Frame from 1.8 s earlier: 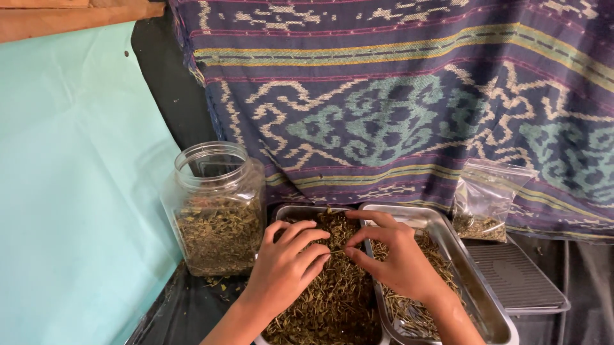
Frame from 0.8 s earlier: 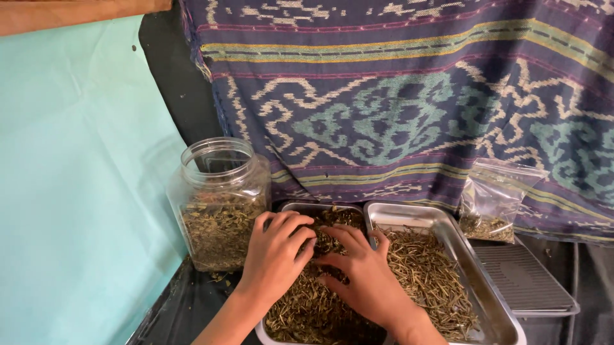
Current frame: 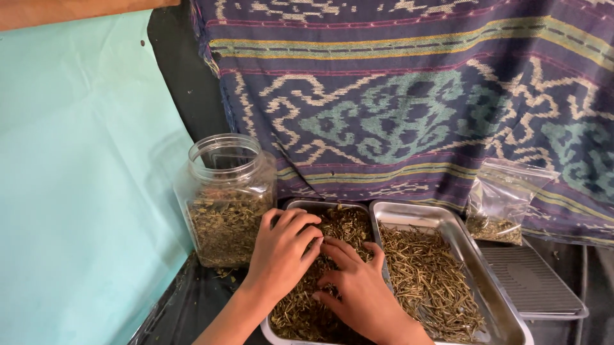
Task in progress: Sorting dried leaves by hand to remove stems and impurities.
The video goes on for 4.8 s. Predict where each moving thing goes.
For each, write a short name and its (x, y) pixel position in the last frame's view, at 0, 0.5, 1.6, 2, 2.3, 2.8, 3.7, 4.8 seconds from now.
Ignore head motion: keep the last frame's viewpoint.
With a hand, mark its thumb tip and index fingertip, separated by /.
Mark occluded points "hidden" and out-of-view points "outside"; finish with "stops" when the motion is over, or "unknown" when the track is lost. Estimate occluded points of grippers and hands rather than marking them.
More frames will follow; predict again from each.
left hand: (320, 239)/(318, 234) (322, 242)/(323, 233) (332, 244)/(332, 245) (249, 146)/(245, 150) (231, 153)/(234, 158) (311, 306)/(287, 274) (339, 303)/(326, 236) (344, 277)/(340, 248)
right hand: (316, 299)/(325, 289) (325, 280)/(327, 278) (349, 241)/(342, 242) (348, 244)/(339, 242) (347, 248)/(337, 245) (351, 246)/(342, 242) (350, 247)/(344, 239) (356, 242)/(353, 233)

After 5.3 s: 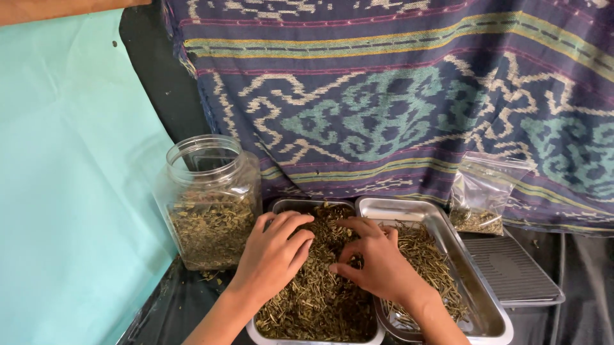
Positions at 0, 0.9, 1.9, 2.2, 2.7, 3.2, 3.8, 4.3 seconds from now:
left hand: (309, 241)/(311, 236) (302, 242)/(299, 245) (316, 252)/(318, 246) (310, 249)/(312, 243) (310, 247)/(312, 238) (315, 253)/(319, 241) (326, 259)/(327, 243) (320, 246)/(318, 237)
right hand: (329, 271)/(341, 272) (393, 231)/(392, 231) (325, 253)/(326, 249) (356, 238)/(355, 233) (319, 275)/(327, 266) (326, 256)/(325, 255) (325, 257)/(326, 255) (330, 249)/(327, 246)

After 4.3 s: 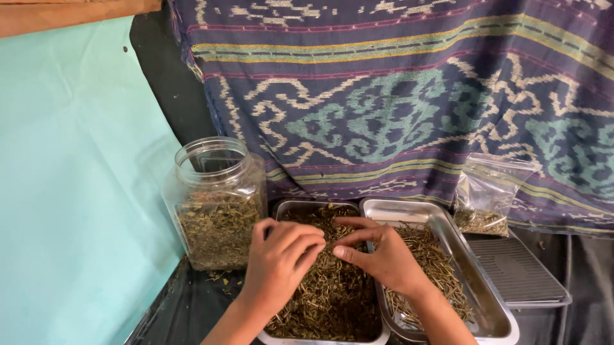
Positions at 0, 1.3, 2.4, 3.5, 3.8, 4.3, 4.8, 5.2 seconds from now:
left hand: (325, 247)/(323, 238) (330, 256)/(337, 235) (222, 159)/(216, 163) (312, 243)/(315, 240) (311, 242)/(313, 238) (310, 244)/(312, 240) (309, 243)/(310, 238) (325, 259)/(326, 250)
right hand: (334, 250)/(331, 247) (336, 254)/(336, 251) (346, 236)/(344, 239) (364, 299)/(360, 267) (334, 273)/(343, 264) (346, 253)/(353, 258) (322, 284)/(323, 277) (334, 259)/(334, 259)

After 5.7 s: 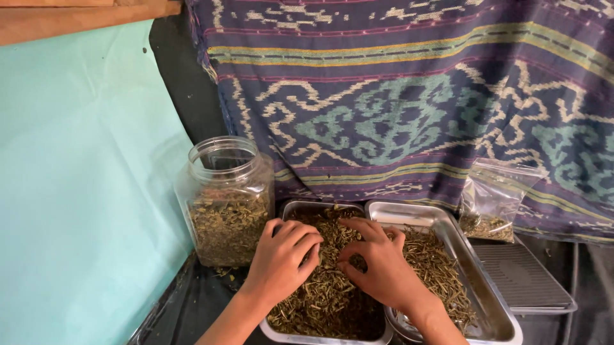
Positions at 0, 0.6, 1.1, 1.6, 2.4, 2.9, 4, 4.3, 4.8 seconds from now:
thin dried stem: hidden hidden (335, 265) (333, 250) hidden hidden hidden hidden hidden
small dried leaf: hidden hidden hidden hidden hidden (331, 251) (296, 187) hidden hidden
left hand: (319, 246)/(321, 240) (322, 248)/(324, 244) (337, 271)/(335, 259) (324, 253)/(326, 247) (238, 155)/(238, 139) (330, 254)/(332, 239) (296, 196)/(288, 186) (226, 147)/(225, 154) (316, 267)/(315, 238)
right hand: (342, 266)/(342, 268) (339, 273)/(340, 272) (338, 268)/(340, 268) (343, 258)/(341, 258) (325, 269)/(320, 249) (332, 254)/(331, 251) (343, 242)/(340, 239) (343, 244)/(338, 242) (341, 246)/(336, 246)

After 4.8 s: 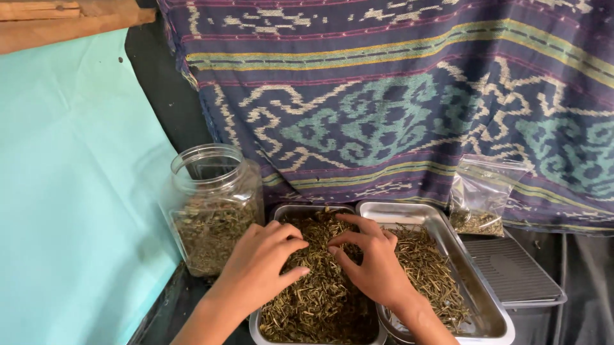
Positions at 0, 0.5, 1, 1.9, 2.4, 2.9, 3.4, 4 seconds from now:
left hand: (307, 271)/(305, 242) (323, 290)/(316, 265) (322, 248)/(328, 238) (316, 249)/(316, 242) (314, 249)/(304, 253) (323, 256)/(318, 248) (316, 249)/(317, 242) (313, 245)/(312, 239)
right hand: (332, 249)/(327, 249) (331, 252)/(326, 248) (338, 296)/(345, 272) (340, 263)/(333, 259) (332, 264)/(331, 262) (330, 262)/(330, 256) (333, 255)/(328, 251) (363, 230)/(366, 228)

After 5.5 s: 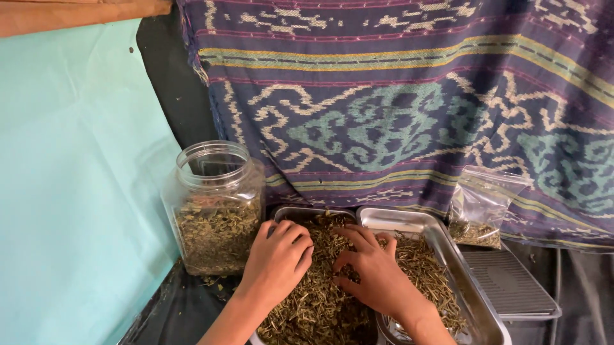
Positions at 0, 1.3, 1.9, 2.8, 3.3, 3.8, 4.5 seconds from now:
left hand: (312, 248)/(310, 245) (328, 257)/(329, 251) (310, 247)/(315, 241) (317, 257)/(321, 247) (315, 258)/(319, 252) (312, 253)/(315, 246) (313, 257)/(312, 255)
right hand: (333, 283)/(338, 276) (336, 261)/(331, 257) (377, 241)/(384, 248) (333, 259)/(330, 256) (331, 259)/(326, 257) (344, 251)/(340, 247) (346, 267)/(343, 264)

